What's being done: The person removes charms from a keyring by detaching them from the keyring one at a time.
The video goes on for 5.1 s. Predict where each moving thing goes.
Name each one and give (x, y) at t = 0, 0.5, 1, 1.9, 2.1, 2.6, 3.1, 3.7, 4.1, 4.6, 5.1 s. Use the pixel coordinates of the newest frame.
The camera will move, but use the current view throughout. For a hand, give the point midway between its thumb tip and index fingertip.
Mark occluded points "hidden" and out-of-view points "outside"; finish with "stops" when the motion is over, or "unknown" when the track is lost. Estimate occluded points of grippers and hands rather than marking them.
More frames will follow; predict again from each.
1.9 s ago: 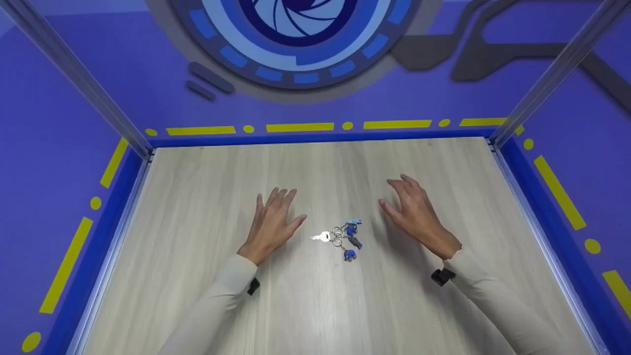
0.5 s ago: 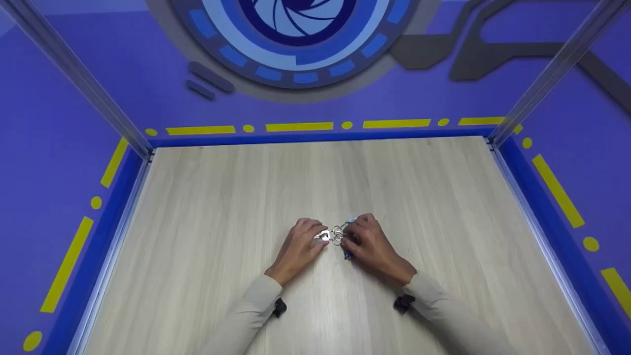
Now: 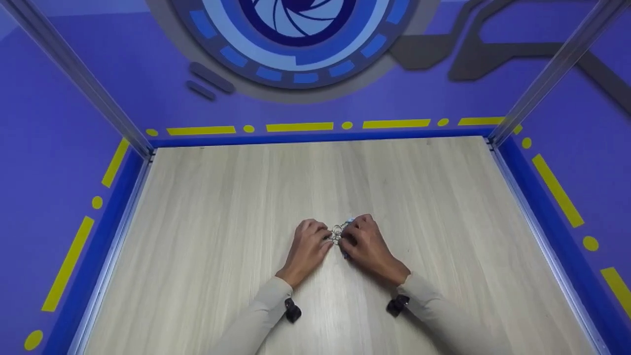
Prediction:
left hand: (335, 240) (337, 241) (336, 238) (335, 233) (336, 235) (339, 232) stops
right hand: (346, 241) (347, 240) (347, 237) (348, 228) (349, 228) (349, 228) (350, 227) (354, 234) (350, 232) stops

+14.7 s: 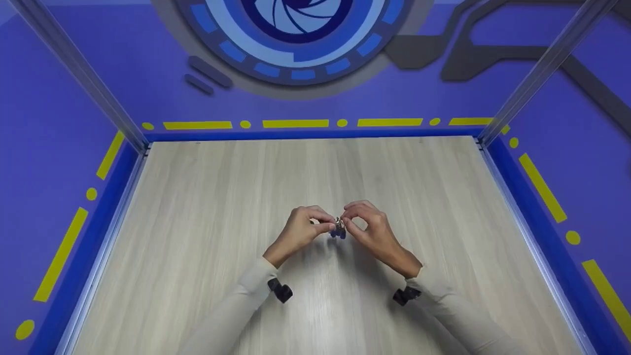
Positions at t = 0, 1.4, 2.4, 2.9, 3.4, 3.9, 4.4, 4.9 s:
right hand: (347, 223) (365, 231) (360, 223) (359, 223) (360, 221) (359, 222) (350, 231) (345, 232)

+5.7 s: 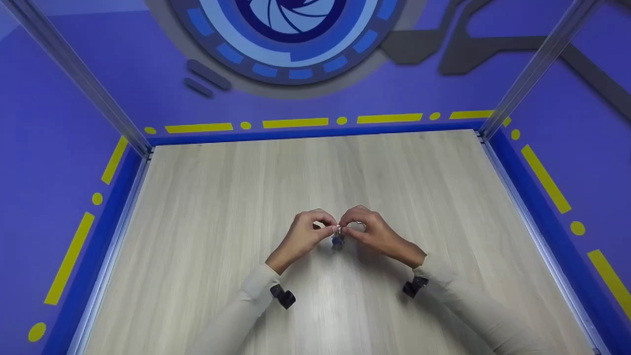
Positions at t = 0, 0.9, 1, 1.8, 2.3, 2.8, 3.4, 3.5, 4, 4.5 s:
right hand: (344, 233) (348, 227) (348, 228) (347, 225) (345, 225) (346, 225) (350, 225) stops

